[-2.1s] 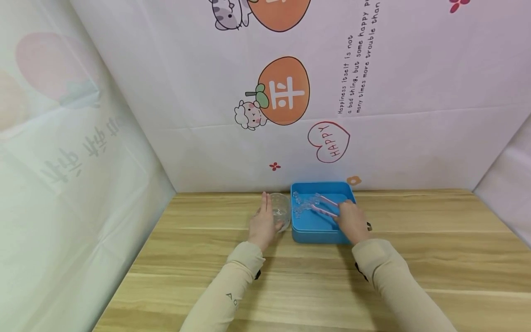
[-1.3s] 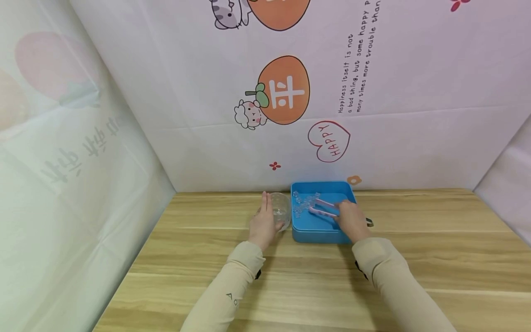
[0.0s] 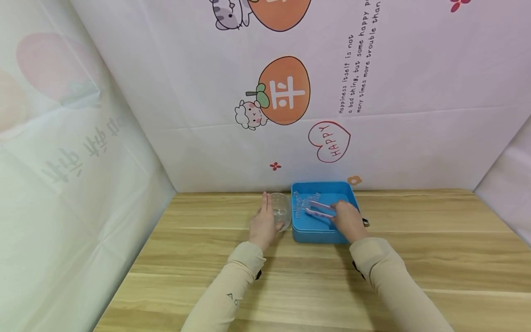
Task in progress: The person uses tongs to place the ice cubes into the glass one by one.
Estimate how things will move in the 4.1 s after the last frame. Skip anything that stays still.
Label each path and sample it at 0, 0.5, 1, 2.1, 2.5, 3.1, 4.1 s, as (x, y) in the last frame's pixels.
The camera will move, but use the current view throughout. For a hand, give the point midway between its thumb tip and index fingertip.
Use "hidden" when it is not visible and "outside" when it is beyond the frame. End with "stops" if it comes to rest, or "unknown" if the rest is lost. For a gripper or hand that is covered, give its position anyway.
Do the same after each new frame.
pink-tipped tongs: (329, 213) (328, 212) (329, 213) (334, 206) (328, 197) (309, 203) (307, 207)
clear ice cube: hidden hidden (306, 207) (312, 199) (304, 191) (283, 200) hidden
right hand: (336, 212) (334, 213) (334, 213) (340, 208) (335, 199) (315, 205) (312, 209)

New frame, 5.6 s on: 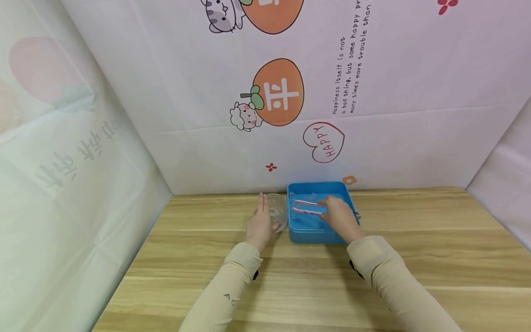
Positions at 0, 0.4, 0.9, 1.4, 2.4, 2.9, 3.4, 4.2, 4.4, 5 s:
pink-tipped tongs: (318, 208) (317, 216) (315, 217) (315, 217) (321, 213) (331, 207) (329, 195) (309, 201) (305, 203) (305, 206)
clear ice cube: hidden hidden hidden (293, 215) (297, 211) (307, 200) (303, 189) (281, 198) (279, 202) (280, 204)
right hand: (323, 211) (323, 217) (320, 218) (319, 217) (328, 214) (336, 208) (335, 196) (314, 203) (312, 206) (311, 208)

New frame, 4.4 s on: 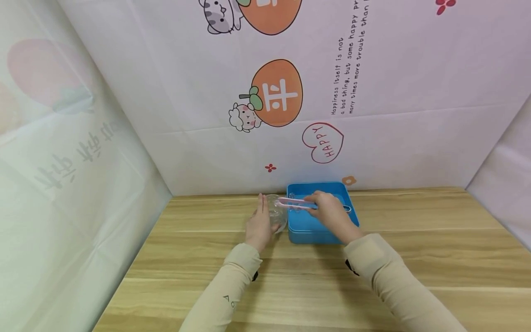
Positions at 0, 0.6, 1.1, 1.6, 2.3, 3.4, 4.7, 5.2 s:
pink-tipped tongs: (304, 204) (304, 207) (304, 206) (312, 202) (327, 201) (326, 210) stops
right hand: (311, 206) (310, 208) (310, 208) (317, 204) (332, 203) (332, 210) stops

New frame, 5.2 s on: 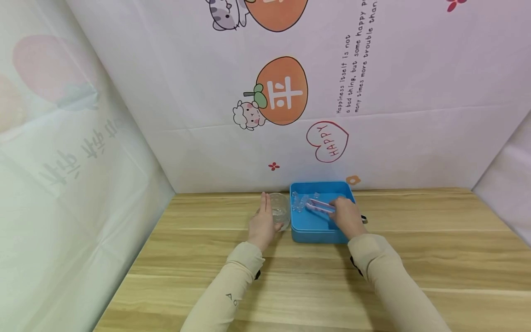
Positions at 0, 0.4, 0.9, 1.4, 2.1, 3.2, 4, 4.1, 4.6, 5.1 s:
pink-tipped tongs: (329, 209) (333, 202) (333, 196) (321, 196) (311, 203) (312, 205) (320, 207) (320, 208) (319, 214) (319, 214)
clear ice cube: (309, 203) (311, 194) (308, 186) (295, 187) (285, 196) hidden hidden hidden hidden hidden
right hand: (336, 209) (339, 203) (340, 198) (327, 199) (317, 206) (317, 207) (326, 210) (326, 211) (325, 216) (324, 216)

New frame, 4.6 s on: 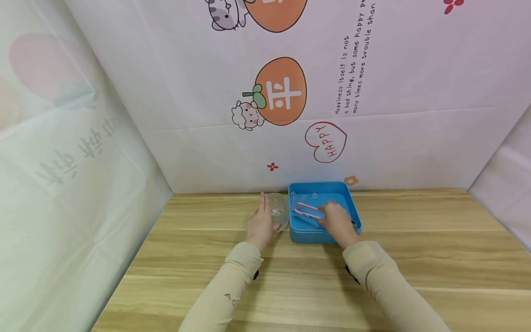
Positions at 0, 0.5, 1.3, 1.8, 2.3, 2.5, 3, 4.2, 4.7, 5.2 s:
pink-tipped tongs: (318, 214) (317, 214) (320, 214) (329, 208) (333, 202) (332, 200) (324, 199) (306, 205) stops
clear ice cube: hidden hidden (300, 208) (308, 202) (310, 193) (309, 192) (299, 191) (282, 199) hidden hidden
right hand: (323, 216) (322, 216) (326, 215) (335, 209) (339, 203) (338, 202) (331, 201) (312, 208) stops

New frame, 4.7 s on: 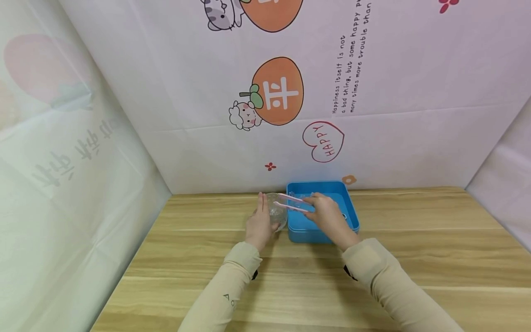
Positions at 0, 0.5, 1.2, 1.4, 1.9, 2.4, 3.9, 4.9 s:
pink-tipped tongs: (303, 206) (304, 206) (317, 201) (322, 201) (326, 208) (321, 212) (316, 214) (327, 204)
clear ice cube: hidden hidden hidden hidden hidden hidden (295, 209) (303, 196)
right hand: (308, 208) (310, 209) (322, 203) (327, 203) (332, 210) (327, 213) (321, 215) (332, 206)

